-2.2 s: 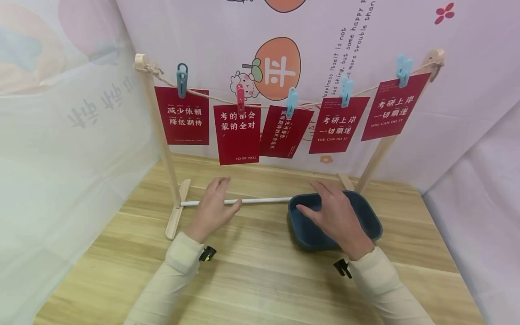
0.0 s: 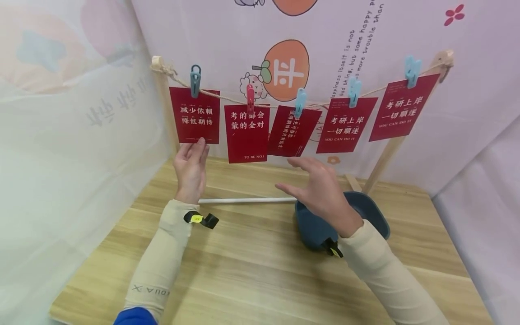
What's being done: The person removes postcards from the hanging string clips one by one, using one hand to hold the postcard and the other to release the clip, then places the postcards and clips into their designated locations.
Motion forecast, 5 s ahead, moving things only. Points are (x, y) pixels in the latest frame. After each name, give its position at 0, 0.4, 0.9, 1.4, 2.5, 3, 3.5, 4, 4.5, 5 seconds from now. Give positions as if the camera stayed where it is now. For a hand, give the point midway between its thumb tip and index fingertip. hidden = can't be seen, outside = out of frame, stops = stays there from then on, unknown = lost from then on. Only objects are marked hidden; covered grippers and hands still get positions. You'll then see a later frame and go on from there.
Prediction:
red postcard reading 减少依赖 降低期待: (197, 116) (196, 118) (197, 120) (197, 120) (198, 119) (200, 119) (202, 119) (200, 120) (202, 125) (205, 133)
dark teal clothespin: (195, 81) (195, 81) (195, 81) (195, 81) (196, 81) (197, 81) (196, 80) (199, 70) (202, 66) (206, 75)
left hand: (206, 137) (203, 138) (204, 141) (203, 142) (205, 142) (207, 141) (209, 140) (207, 142) (208, 146) (209, 152)
right hand: (286, 173) (273, 159) (247, 135) (223, 113) (202, 76) (197, 78) (196, 76) (202, 63) (203, 62) (205, 72)

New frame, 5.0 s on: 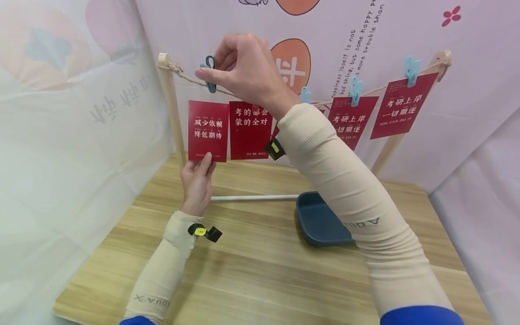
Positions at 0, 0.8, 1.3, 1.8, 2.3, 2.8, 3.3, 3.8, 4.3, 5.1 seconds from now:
red postcard reading 减少依赖 降低期待: (208, 132) (211, 144) (214, 151) (215, 157) (214, 167) (219, 174) (223, 178) (223, 186) (224, 198) (218, 208)
dark teal clothespin: (211, 74) (231, 86) (248, 106) (274, 123) (287, 144) (305, 160) (313, 172) (318, 184) (318, 194) (316, 207)
left hand: (212, 151) (212, 161) (212, 164) (209, 168) (205, 174) (208, 179) (211, 182) (211, 190) (212, 200) (207, 207)
right hand: (212, 71) (232, 83) (252, 101) (278, 121) (290, 141) (308, 159) (315, 171) (320, 185) (322, 195) (320, 208)

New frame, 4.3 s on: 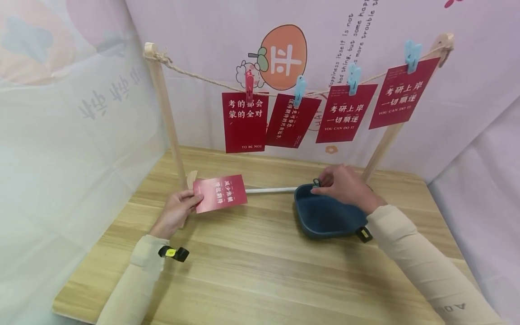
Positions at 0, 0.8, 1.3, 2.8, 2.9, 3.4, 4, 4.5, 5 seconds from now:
red postcard reading 减少依赖 降低期待: (220, 193) (215, 203) (215, 208) (213, 213) stops
dark teal clothespin: (316, 188) (314, 200) (315, 206) (314, 213) stops
left hand: (209, 196) (204, 203) (204, 206) (197, 212) (198, 212) (203, 205) (207, 196) (217, 185) (224, 180)
right hand: (320, 188) (318, 201) (317, 207) (314, 205) (314, 204) (316, 200) (314, 192) (313, 181) (314, 182)

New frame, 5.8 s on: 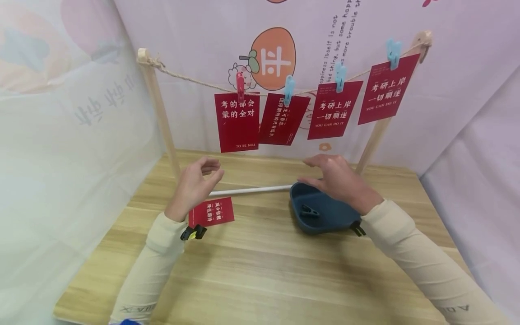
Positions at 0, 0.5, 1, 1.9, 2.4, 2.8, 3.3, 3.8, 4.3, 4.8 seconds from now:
red clothespin: (241, 86) (241, 86) (241, 86) (241, 86) (241, 86) (241, 86) (241, 87) (242, 89) (242, 84) (247, 73)
left hand: (226, 167) (228, 158) (230, 148) (229, 143) (228, 143) (229, 143) (229, 144) (229, 142) (227, 140) (223, 138)
right hand: (306, 172) (301, 169) (293, 160) (269, 127) (255, 102) (245, 87) (238, 82) (238, 81) (241, 74) (247, 59)

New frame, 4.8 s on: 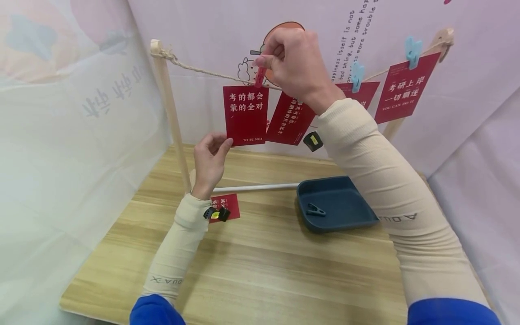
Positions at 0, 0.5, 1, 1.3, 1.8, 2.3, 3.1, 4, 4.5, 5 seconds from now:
red postcard reading 考的都会 蒙的全对: (245, 116) (242, 118) (241, 118) (239, 119) (238, 121) (237, 126) (233, 133) (226, 145) (225, 151) (226, 155)
red clothespin: (261, 72) (267, 78) (273, 91) (279, 101) (295, 122) (314, 137) (329, 162) (330, 185) (331, 195) (331, 200)
left hand: (236, 138) (233, 140) (231, 142) (229, 143) (226, 144) (222, 147) (217, 153) (212, 160) (211, 164) (212, 168)
right hand: (264, 60) (270, 65) (275, 85) (281, 99) (295, 124) (316, 141) (330, 168) (330, 192) (334, 202) (333, 207)

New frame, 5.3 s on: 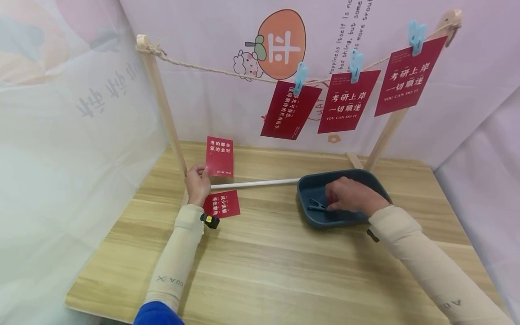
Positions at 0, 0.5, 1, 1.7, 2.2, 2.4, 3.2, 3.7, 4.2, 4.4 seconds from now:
red postcard reading 考的都会 蒙的全对: (219, 157) (220, 160) (217, 165) (213, 169) stops
red clothespin: (331, 198) (328, 202) hidden hidden (335, 210) stops
left hand: (212, 167) (213, 169) (213, 171) (212, 173) (214, 173) (217, 170) (235, 156) (247, 148) (260, 139) (263, 136)
right hand: (334, 207) (332, 208) (331, 209) (330, 210) (330, 203) (329, 194) (323, 171) (327, 158) (329, 140) (328, 135)

